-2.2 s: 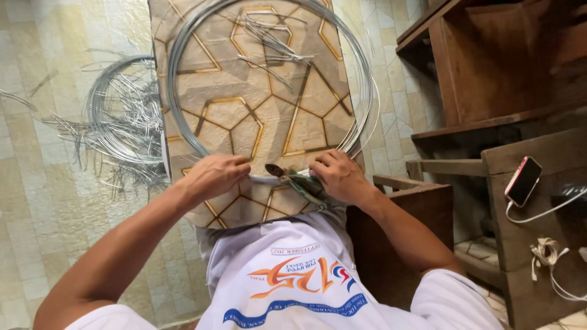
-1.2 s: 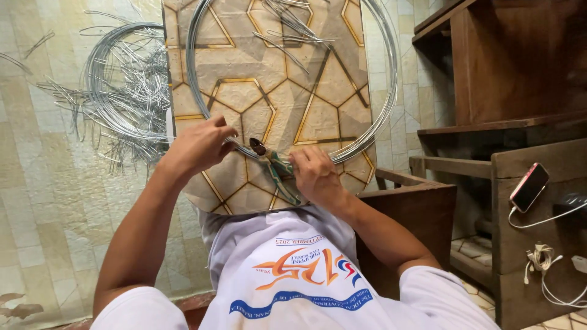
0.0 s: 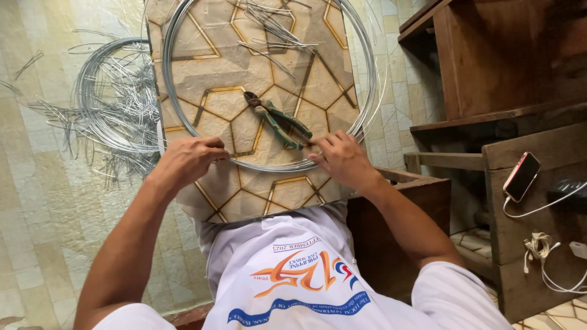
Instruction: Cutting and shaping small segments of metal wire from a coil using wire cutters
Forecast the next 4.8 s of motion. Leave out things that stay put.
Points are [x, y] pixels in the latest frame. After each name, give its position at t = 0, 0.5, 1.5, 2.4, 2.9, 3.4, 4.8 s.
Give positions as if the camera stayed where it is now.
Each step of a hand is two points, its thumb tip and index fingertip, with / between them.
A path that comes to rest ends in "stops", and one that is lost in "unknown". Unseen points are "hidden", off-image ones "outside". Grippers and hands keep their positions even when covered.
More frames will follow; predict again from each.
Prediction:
large silver wire coil: [271, 73] [272, 80] [270, 88] [263, 95] [263, 93] [264, 95] [264, 99]
small bunch of short wire pieces: hidden hidden [230, 117] [264, 134] [265, 134] [261, 134] [259, 143]
left hand: [214, 153]/[221, 161] [191, 143]/[199, 153] [214, 103]/[224, 105] [259, 134]/[261, 120] [258, 132]/[262, 122] [248, 131]/[254, 123] [285, 152]/[282, 146]
right hand: [310, 156]/[314, 146] [302, 183]/[302, 178] [289, 166]/[288, 160] [285, 147]/[283, 143] [285, 147]/[285, 144] [280, 151]/[286, 138] [289, 152]/[287, 150]

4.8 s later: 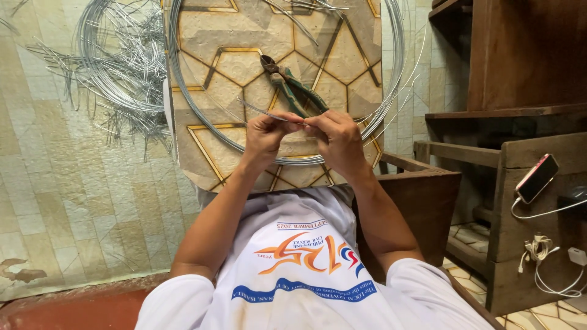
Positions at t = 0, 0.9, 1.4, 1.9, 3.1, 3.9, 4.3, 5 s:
small bunch of short wire pieces: [272, 114] [267, 112] [267, 113] [265, 124] hidden [255, 46] stops
single short wire piece: hidden hidden hidden [303, 122] [316, 130] [293, 117] [302, 118] [317, 113]
left hand: [300, 126]/[298, 119] [290, 119]/[290, 116] [292, 120]/[291, 117] [294, 126]/[297, 125] [232, 38]/[220, 11] [303, 125]/[307, 124] [310, 125]/[311, 125] [310, 132]/[307, 131]
right hand: [305, 127]/[304, 125] [315, 123]/[314, 120] [315, 123]/[316, 122] [315, 123]/[314, 122] [308, 131]/[306, 134] [308, 126]/[307, 123] [302, 130]/[321, 124] [305, 123]/[322, 119]

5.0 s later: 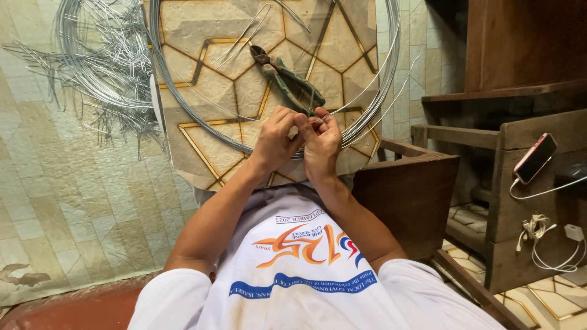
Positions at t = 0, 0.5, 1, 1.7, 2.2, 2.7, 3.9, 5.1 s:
single short wire piece: [312, 105] [323, 116] [325, 115] [327, 112] [333, 111] hidden hidden hidden
left hand: [305, 125]/[303, 124] [304, 127]/[301, 127] [304, 127]/[303, 124] [306, 126]/[305, 123] [311, 108]/[313, 110] [366, 98]/[361, 110] [361, 106]/[357, 105] [358, 110]/[358, 108]
right hand: [300, 116]/[317, 110] [305, 114]/[315, 111] [308, 114]/[314, 113] [310, 112]/[314, 114] [318, 108]/[318, 112] [314, 126]/[320, 130] [313, 127]/[319, 128] [308, 132]/[316, 133]

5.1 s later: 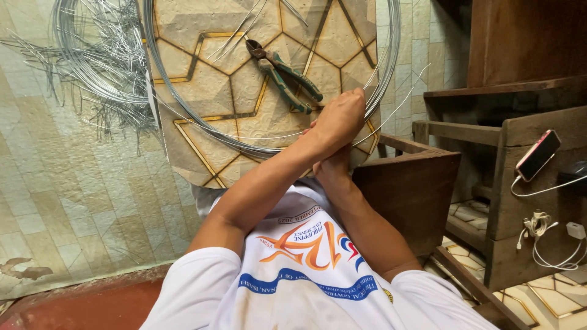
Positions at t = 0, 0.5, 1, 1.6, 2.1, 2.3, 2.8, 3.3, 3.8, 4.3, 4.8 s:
left hand: [356, 106]/[356, 104] [355, 106]/[356, 104] [355, 106]/[356, 105] [355, 106]/[354, 104] [338, 117]/[340, 118] [331, 126]/[334, 121] [315, 151]/[319, 142] [283, 148]/[284, 145] [286, 143]/[284, 141] [287, 144]/[284, 142] [280, 143]/[278, 143]
right hand: [305, 129]/[313, 129] [304, 127]/[312, 128] [302, 130]/[311, 130] [305, 136]/[314, 136] [408, 113]/[394, 117] [408, 81]/[388, 87] [389, 56]/[390, 60] [379, 92]/[382, 90] [287, 118]/[290, 101] [297, 142]/[299, 137] [298, 142]/[299, 139]

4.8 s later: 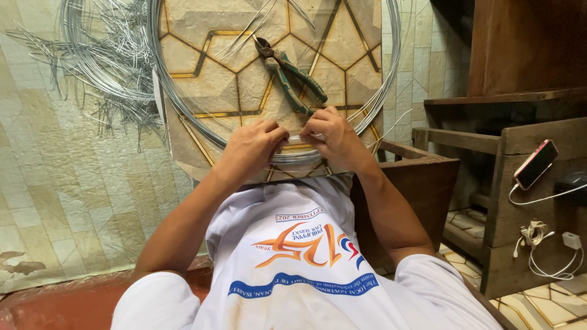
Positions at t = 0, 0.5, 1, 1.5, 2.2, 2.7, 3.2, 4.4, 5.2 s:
green-handled wire cutters: [287, 72] [287, 72] [287, 72] [287, 72] [287, 72] [287, 72] [287, 72] [287, 72] [339, 143]
left hand: [286, 140]/[283, 140] [276, 135]/[275, 140] [275, 137]/[277, 141] [287, 134]/[283, 133] [287, 136]/[279, 135] [280, 120]/[274, 121] [284, 131]/[283, 126] [285, 136]/[282, 135] [280, 123]/[280, 122]
right hand: [303, 140]/[304, 138] [303, 135]/[300, 136] [302, 137]/[302, 140] [301, 127]/[302, 118] [361, 107]/[372, 95] [325, 143]/[342, 102] [323, 147]/[339, 108] [299, 124]/[296, 114] [350, 148]/[340, 155]

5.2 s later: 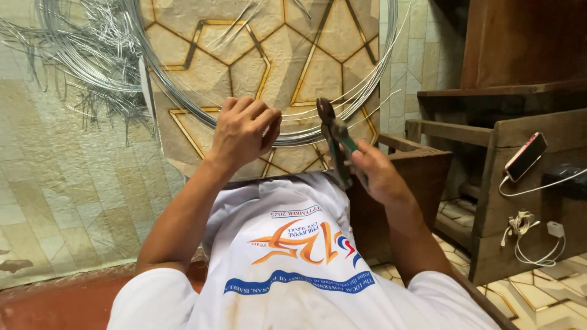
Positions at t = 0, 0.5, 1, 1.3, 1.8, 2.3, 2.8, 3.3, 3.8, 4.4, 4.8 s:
green-handled wire cutters: [338, 140] [325, 151] [324, 148] [322, 147] [322, 142] [322, 142] [326, 140] [329, 137] [326, 135] stops
left hand: [276, 119]/[276, 118] [275, 118]/[273, 118] [278, 124]/[277, 121] [277, 124]/[276, 121] [282, 124]/[279, 123] [297, 123]/[299, 125] [304, 126]/[305, 126] [298, 126]/[334, 111] [302, 123]/[328, 113] stops
right hand: [348, 146]/[337, 153] [333, 161]/[332, 173] [330, 159]/[329, 169] [327, 159]/[326, 168] [324, 158]/[324, 164] [322, 161]/[320, 147] [309, 169]/[323, 153] [311, 159]/[325, 155] [314, 153]/[325, 153] [316, 149]/[327, 152] [317, 148]/[328, 153]

